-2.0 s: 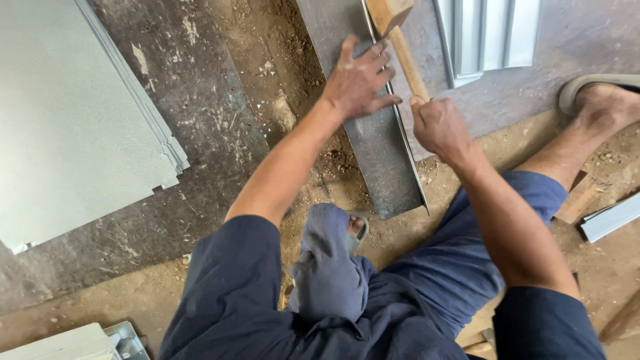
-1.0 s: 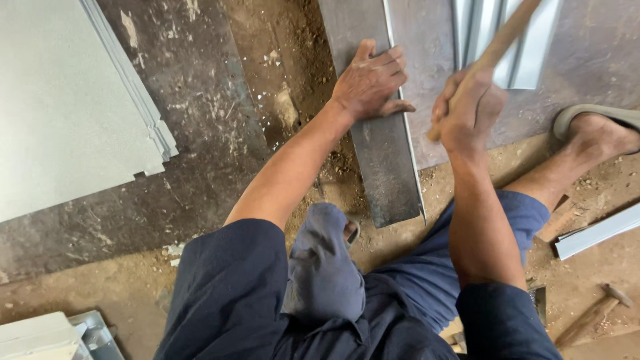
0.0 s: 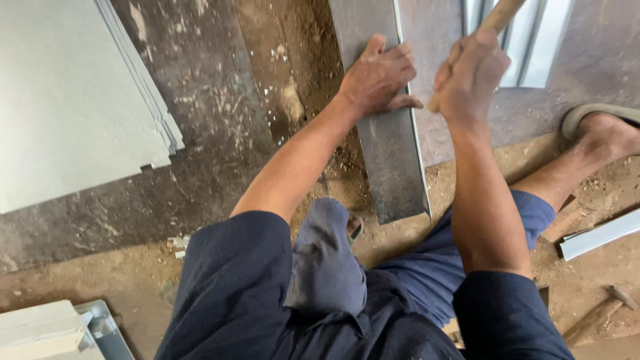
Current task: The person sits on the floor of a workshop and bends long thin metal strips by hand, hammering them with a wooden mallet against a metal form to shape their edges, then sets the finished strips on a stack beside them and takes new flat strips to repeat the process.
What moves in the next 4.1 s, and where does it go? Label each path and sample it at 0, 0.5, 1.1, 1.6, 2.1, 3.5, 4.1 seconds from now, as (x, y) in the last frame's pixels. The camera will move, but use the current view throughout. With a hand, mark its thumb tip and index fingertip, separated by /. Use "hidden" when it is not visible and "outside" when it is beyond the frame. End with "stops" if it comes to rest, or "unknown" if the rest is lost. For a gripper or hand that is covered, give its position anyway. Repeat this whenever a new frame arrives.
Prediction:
wooden mallet: (506, 12) (482, 13) (471, 47) (432, 52) (448, 79) (475, 173) (418, 108)
long galvanized metal strip: (409, 95) (409, 93) (408, 98) (406, 99) (403, 103) (410, 149) (405, 72)
left hand: (422, 107)/(407, 77) (421, 110)/(404, 78) (419, 108)/(403, 74) (420, 102)/(405, 71) (420, 168)/(412, 155) (419, 163)/(414, 154) (403, 101)/(402, 107)
right hand: (476, 34)/(449, 57) (466, 47)/(447, 72) (453, 99)/(444, 129) (438, 105)/(445, 128) (441, 118)/(435, 144) (451, 196)/(442, 202) (426, 170)/(425, 178)

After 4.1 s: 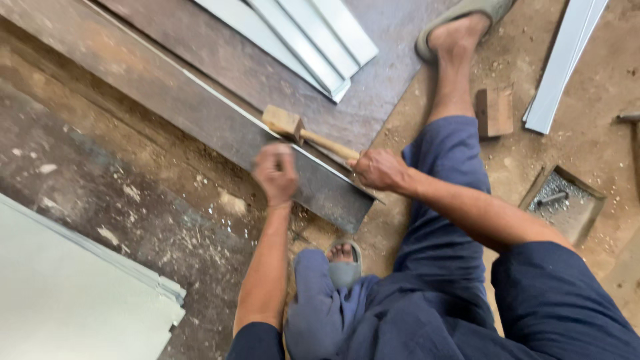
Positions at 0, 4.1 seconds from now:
wooden mallet: (308, 136) (374, 182)
long galvanized metal strip: (268, 128) (287, 142)
right hand: (353, 167)/(361, 172) (416, 214)/(428, 214)

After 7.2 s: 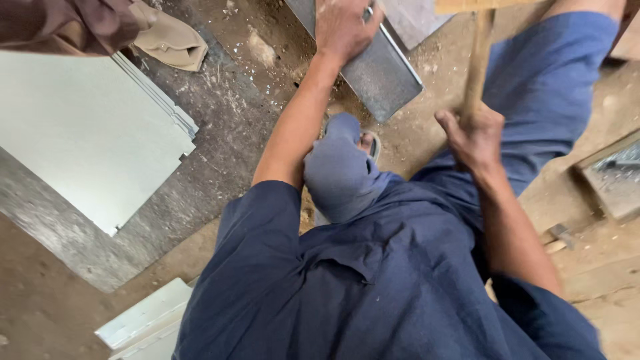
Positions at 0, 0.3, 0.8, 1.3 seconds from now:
wooden mallet: (483, 35) outside (469, 3) outside
long galvanized metal strip: hidden outside outside (326, 0)
right hand: (448, 107)/(453, 113) (423, 49)/(426, 47) (419, 86)/(427, 75) outside

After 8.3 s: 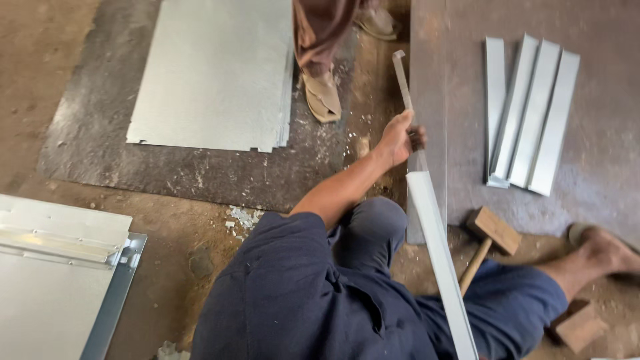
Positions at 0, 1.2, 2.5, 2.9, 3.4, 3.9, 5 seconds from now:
long galvanized metal strip: (442, 265) (419, 231) outside outside outside stops
thin narrow metal bar: (412, 125) (354, 146) (339, 162) (337, 186) (375, 185) (428, 167) (430, 159)
long galvanized metal strip: (555, 122) (555, 122) hidden hidden hidden hidden (532, 137)
left hand: (410, 103)/(414, 104) (256, 125)/(268, 124) (255, 97)/(257, 110) (286, 100)/(286, 112) (363, 154)/(364, 150) unknown
right hand: (566, 239)/(597, 227) (477, 316)/(490, 306) outside outside (582, 311)/(596, 316) (430, 261)/(425, 276) (539, 177)/(543, 174)

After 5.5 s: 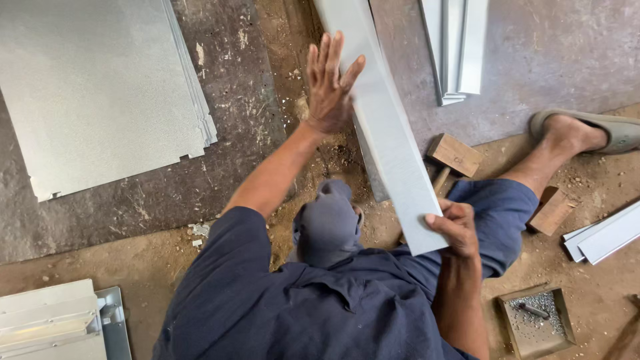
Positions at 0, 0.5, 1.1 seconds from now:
thin narrow metal bar: (372, 94) (372, 89) (350, 53)
long galvanized metal strip: (380, 110) (331, 83) (342, 88)
left hand: (344, 71)/(360, 57) (340, 68)/(314, 47) (369, 91)/(334, 70)
right hand: (432, 214)/(422, 205) (390, 198)/(391, 203) (371, 194)/(371, 206)

